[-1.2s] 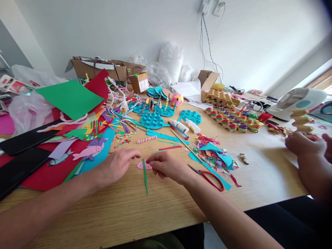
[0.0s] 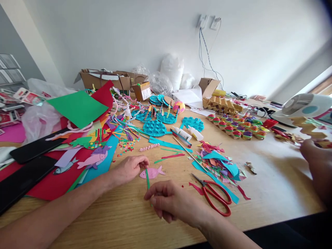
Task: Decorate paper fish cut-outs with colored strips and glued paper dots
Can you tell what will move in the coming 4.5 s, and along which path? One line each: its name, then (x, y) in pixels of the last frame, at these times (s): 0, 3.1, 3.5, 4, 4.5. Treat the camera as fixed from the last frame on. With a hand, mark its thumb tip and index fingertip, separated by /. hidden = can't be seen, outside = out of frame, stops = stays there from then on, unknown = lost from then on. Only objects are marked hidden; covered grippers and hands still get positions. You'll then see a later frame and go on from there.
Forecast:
left hand: (137, 166)/(148, 167) (134, 134)/(134, 136) (134, 131)/(135, 134) (133, 128)/(135, 131) (147, 142)/(149, 148)

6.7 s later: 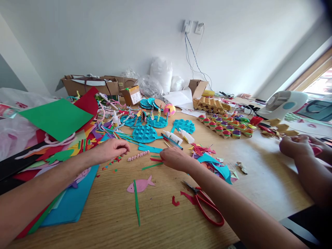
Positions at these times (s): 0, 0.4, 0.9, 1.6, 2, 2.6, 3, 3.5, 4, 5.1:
red paper strip: (160, 160) (161, 161) (158, 164) (150, 183) (146, 174) (144, 196) (141, 196) (142, 196) (139, 196) (138, 197)
left hand: (128, 151)/(129, 154) (134, 152)/(134, 157) (152, 154)/(152, 158) (150, 161)/(145, 166) (144, 155)/(139, 158) (145, 177)/(142, 180) (142, 178)/(139, 182) (140, 178)/(138, 180) (138, 178)/(137, 181) (136, 178)/(136, 181)
right hand: (166, 158)/(165, 160) (166, 155)/(166, 158) (157, 161)/(157, 163) (147, 175)/(150, 185) (164, 184)/(164, 188) (149, 194)/(145, 196) (146, 198)/(143, 205) (145, 199)/(145, 207) (142, 202)/(143, 208) (141, 204)/(141, 207)

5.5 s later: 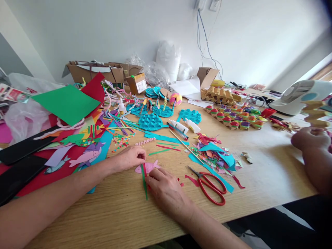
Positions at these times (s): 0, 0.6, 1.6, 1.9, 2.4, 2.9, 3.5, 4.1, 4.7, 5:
left hand: (143, 161)/(143, 163) (144, 160)/(142, 163) (144, 160)/(143, 163) (144, 161)/(143, 163) (143, 160)/(143, 162) (142, 160)/(143, 162) (136, 168)/(145, 172) (141, 190)/(149, 187) stops
right hand: (149, 183)/(147, 185) (149, 182)/(148, 185) (149, 182)/(147, 185) (149, 183)/(148, 185) (149, 183)/(148, 186) (144, 203)/(147, 199) (157, 192)/(151, 198) (151, 168)/(147, 173) (147, 164)/(143, 168) (152, 154)/(148, 155)

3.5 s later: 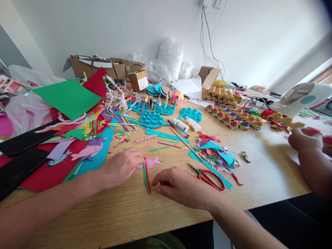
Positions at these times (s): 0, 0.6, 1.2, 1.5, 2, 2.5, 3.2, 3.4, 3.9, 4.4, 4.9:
short green paper strip: (168, 141) (168, 141) (168, 141) (168, 141) (168, 141) (168, 141) (169, 138) (168, 132) (162, 156) stops
left hand: (138, 163)/(147, 168) (143, 184)/(150, 182) (142, 185)/(150, 182) (141, 185)/(151, 184) (136, 169)/(147, 172) (143, 152)/(149, 154) (139, 154)/(147, 157) (141, 148)/(147, 149) (159, 146)/(155, 150) (155, 142)/(151, 146) (159, 148)/(154, 152)
right hand: (158, 186)/(153, 192) (152, 164)/(148, 169) (148, 160)/(144, 163) (153, 150)/(149, 151) (165, 187)/(163, 190) (174, 150)/(171, 150) (175, 140)/(172, 141) (174, 139)/(172, 142) (161, 160)/(161, 162) (166, 157)/(164, 156) (165, 162)/(158, 162)

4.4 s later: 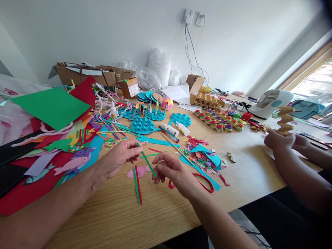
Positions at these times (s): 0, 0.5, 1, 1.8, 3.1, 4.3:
short green paper strip: (148, 163) (149, 164) (142, 173) (140, 174) (140, 176) (140, 177)
left hand: (145, 150)/(141, 153) (148, 156)/(144, 160) (143, 160)/(141, 162) (139, 160)/(137, 163) (137, 162)/(137, 164) (137, 162)/(137, 165)
right hand: (156, 164)/(154, 163) (154, 169)/(148, 170) (146, 178)/(145, 182) (143, 185)/(142, 188) (141, 191)/(144, 193) (142, 190)/(144, 193)

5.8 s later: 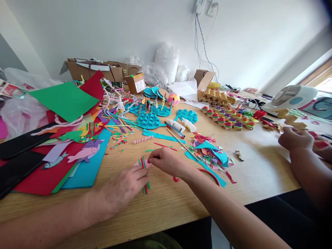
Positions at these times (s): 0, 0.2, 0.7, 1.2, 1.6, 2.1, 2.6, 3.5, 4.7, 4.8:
short green paper strip: (145, 166) (145, 169) (146, 171) (146, 172) stops
red paper strip: (165, 146) (165, 146) (165, 146) (165, 146) (165, 146) (165, 146) (165, 146) (166, 168) (152, 169) (151, 168)
left hand: (141, 180)/(150, 182) (141, 183)/(149, 183) (142, 185)/(148, 184) (142, 186)/(148, 186) (130, 187)/(148, 185) (130, 144)/(135, 145) (134, 143)/(138, 144) (163, 157)/(160, 159) (151, 156)/(148, 158) (149, 155)/(147, 157)
right hand: (152, 160)/(149, 166) (149, 162)/(147, 168) (147, 161)/(145, 166) (147, 162)/(145, 167) (161, 156)/(157, 160) (177, 168)/(175, 171) (172, 146)/(169, 147) (166, 168)/(165, 169) (155, 173)/(154, 178) (153, 174)/(154, 178)

